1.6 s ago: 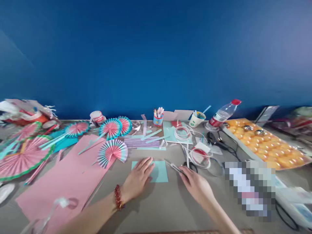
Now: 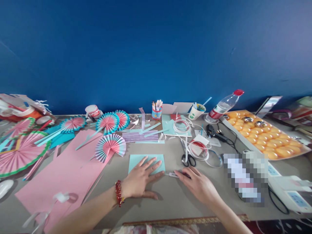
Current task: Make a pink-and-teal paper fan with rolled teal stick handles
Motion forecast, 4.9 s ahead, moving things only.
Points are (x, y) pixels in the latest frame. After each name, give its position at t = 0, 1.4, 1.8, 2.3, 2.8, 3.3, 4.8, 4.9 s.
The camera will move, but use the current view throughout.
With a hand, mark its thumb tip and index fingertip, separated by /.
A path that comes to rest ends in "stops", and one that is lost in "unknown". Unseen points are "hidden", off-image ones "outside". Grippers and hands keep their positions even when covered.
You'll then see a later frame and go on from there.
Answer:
silver craft knife: (174, 175) (169, 178) (166, 179) (164, 180) (159, 179) (153, 180) (139, 184) (134, 192)
left hand: (157, 201)/(165, 172) (158, 203)/(163, 168) (158, 203)/(164, 168) (150, 171)/(158, 157) stops
right hand: (185, 178)/(175, 172) (180, 184)/(170, 176) (176, 185)/(167, 176) (176, 184)/(167, 176) (170, 184)/(162, 177) (164, 186)/(156, 177) (151, 188)/(144, 180) (147, 193)/(140, 186)

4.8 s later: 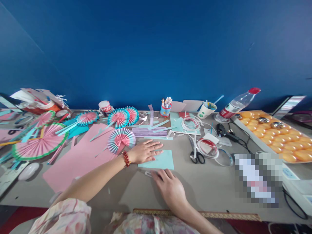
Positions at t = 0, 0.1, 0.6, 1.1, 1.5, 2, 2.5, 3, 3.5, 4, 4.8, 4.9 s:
silver craft knife: (151, 174) (146, 181) (195, 164) (217, 182) stops
light teal paper sheet: (156, 160) (156, 160) (156, 160) (156, 160) (157, 159) (158, 156) (159, 157) (158, 160) (161, 154) (169, 179) (174, 179) (172, 174)
right hand: (159, 181)/(153, 173) (155, 185)/(149, 178) (199, 171)/(194, 162) (173, 168)/(169, 164) (171, 168)/(169, 164) (174, 162)/(170, 162) (174, 159)/(172, 162) (175, 161)/(172, 162) (182, 161)/(178, 158) (178, 162)/(165, 151) (172, 155)/(165, 144) (175, 152)/(169, 142)

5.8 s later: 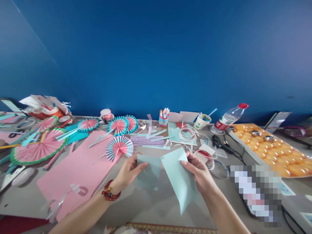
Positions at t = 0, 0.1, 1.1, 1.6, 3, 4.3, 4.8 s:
light teal paper sheet: (180, 178) (181, 180) (166, 163) (156, 186) (157, 185) (152, 184) (153, 184)
light teal paper sheet: (148, 172) (148, 172) (145, 154) stops
left hand: (146, 163)/(146, 162) (146, 163)/(145, 163) (154, 161)/(153, 158) (143, 192)/(145, 196) (140, 186)/(143, 188) (156, 230)/(158, 191) (156, 228)/(157, 190)
right hand: (182, 161)/(183, 158) (182, 162)/(184, 159) (177, 163)/(178, 158) (174, 195)/(166, 193) (173, 191)/(169, 193) (169, 180)/(169, 184) (169, 180)/(169, 184)

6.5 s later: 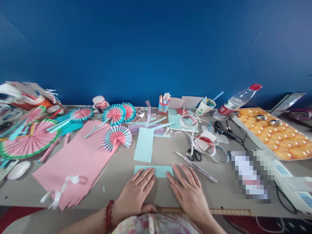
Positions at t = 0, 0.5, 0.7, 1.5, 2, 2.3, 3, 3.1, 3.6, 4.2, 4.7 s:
light teal paper sheet: (154, 172) (153, 171) (153, 171) (153, 170) (153, 171) (156, 169) (154, 178) (154, 178) (155, 176) stops
left hand: (155, 211)/(156, 178) (135, 205)/(138, 177) (135, 202)/(138, 176) (142, 173)/(146, 165) (144, 173)/(148, 165) (145, 173)/(147, 175) (141, 186)/(145, 188) (141, 187)/(144, 189) (140, 178)/(141, 180) (139, 176)/(141, 173) (139, 175)/(141, 171)
right hand: (172, 184)/(165, 173) (177, 186)/(170, 173) (178, 186)/(171, 174) (164, 174)/(161, 166) (165, 172)/(160, 167) (168, 176)/(165, 179) (172, 194)/(165, 192) (172, 195)/(166, 194) (171, 184)/(171, 187) (170, 181)/(173, 186) (170, 180)/(174, 187)

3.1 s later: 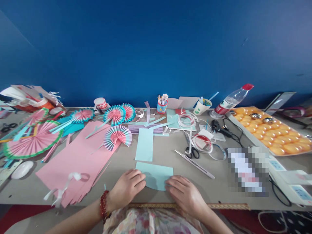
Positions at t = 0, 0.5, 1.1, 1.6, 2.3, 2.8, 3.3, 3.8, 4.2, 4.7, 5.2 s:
left hand: (141, 184)/(145, 186) (140, 175)/(142, 177) (140, 174)/(141, 171) (139, 173)/(141, 169) (139, 173)/(141, 164) (134, 173)/(136, 163) (137, 181)/(148, 178) (149, 202)/(155, 181) (143, 198)/(148, 179) (131, 188)/(137, 178) (133, 182)/(139, 172)
right hand: (172, 191)/(166, 191) (171, 180)/(171, 184) (170, 178)/(173, 183) (169, 177)/(174, 183) (169, 177)/(173, 183) (170, 177)/(173, 182) (174, 179)/(171, 180) (168, 186)/(159, 180) (177, 190)/(164, 181) (189, 188)/(174, 184) (162, 173)/(154, 165)

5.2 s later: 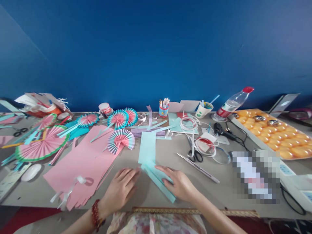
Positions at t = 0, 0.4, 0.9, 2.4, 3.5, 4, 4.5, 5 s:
light teal paper sheet: (158, 181) (160, 170) (159, 172) (153, 174) stops
left hand: (136, 185)/(142, 175) (154, 165)/(156, 155) (155, 182)/(154, 174) (139, 174)/(137, 176) (135, 174)/(134, 163) (135, 174)/(135, 165) stops
right hand: (165, 176)/(157, 168) (171, 181)/(163, 171) (168, 178)/(165, 179) (168, 173)/(171, 176) stops

